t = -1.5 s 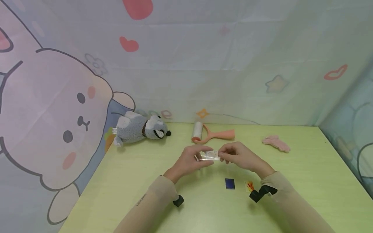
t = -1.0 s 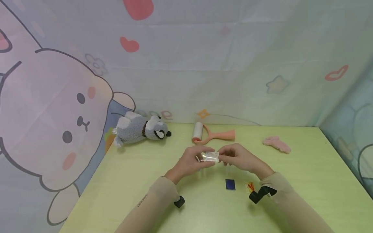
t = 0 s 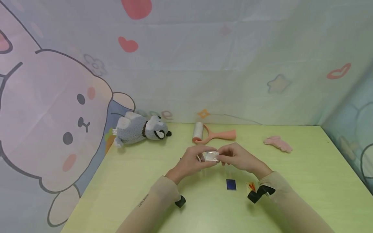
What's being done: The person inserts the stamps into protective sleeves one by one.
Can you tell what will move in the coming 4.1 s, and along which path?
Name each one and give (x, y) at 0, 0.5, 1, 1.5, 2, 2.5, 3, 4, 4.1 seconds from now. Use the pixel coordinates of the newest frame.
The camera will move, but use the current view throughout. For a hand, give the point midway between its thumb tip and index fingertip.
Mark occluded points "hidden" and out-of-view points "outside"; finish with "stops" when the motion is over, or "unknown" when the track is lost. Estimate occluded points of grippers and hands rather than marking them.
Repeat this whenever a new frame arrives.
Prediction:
white stamp: (212, 156) (212, 157) (213, 157) (214, 160) (213, 168) stops
clear plastic sleeve: (209, 157) (210, 157) (212, 157) (214, 160) (213, 168) stops
left hand: (213, 155) (214, 155) (215, 155) (211, 155) (208, 160) (207, 161) (208, 161) (209, 157) (209, 157)
right hand: (213, 155) (215, 156) (215, 156) (217, 151) (220, 152) (221, 153) (222, 154) (227, 174) (227, 175)

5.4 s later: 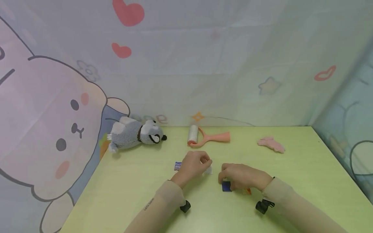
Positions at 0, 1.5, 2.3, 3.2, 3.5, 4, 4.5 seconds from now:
dark blue stamp: (226, 186) (225, 186) (226, 184) (238, 163) (240, 160) (239, 157) (238, 156)
left hand: (208, 158) (207, 159) (208, 158) (219, 166) (222, 170) (220, 171) (220, 164)
right hand: (222, 183) (221, 183) (221, 180) (235, 162) (237, 158) (235, 154) (235, 153)

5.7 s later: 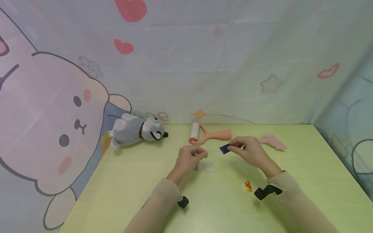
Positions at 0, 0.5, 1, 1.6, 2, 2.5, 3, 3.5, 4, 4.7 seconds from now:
dark blue stamp: (225, 149) (220, 147) (218, 146) (219, 147) (219, 148) (218, 150) stops
right hand: (224, 146) (220, 144) (218, 144) (219, 145) (219, 146) (218, 147) (219, 149) (219, 150) stops

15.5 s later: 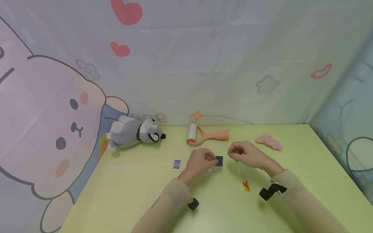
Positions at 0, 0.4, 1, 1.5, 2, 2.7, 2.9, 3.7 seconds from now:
dark blue stamp: (219, 161) (221, 166) (222, 167) (224, 169) (224, 169) (224, 169) (224, 169) hidden
clear plastic sleeve: (218, 161) (221, 166) (222, 169) (224, 171) (224, 171) (224, 171) (224, 171) hidden
left hand: (214, 158) (215, 161) (215, 160) (218, 159) (221, 160) (221, 160) (222, 160) (226, 160)
right hand: (224, 152) (228, 155) (233, 163) (239, 179) (240, 180) (241, 182) (241, 183) (248, 181)

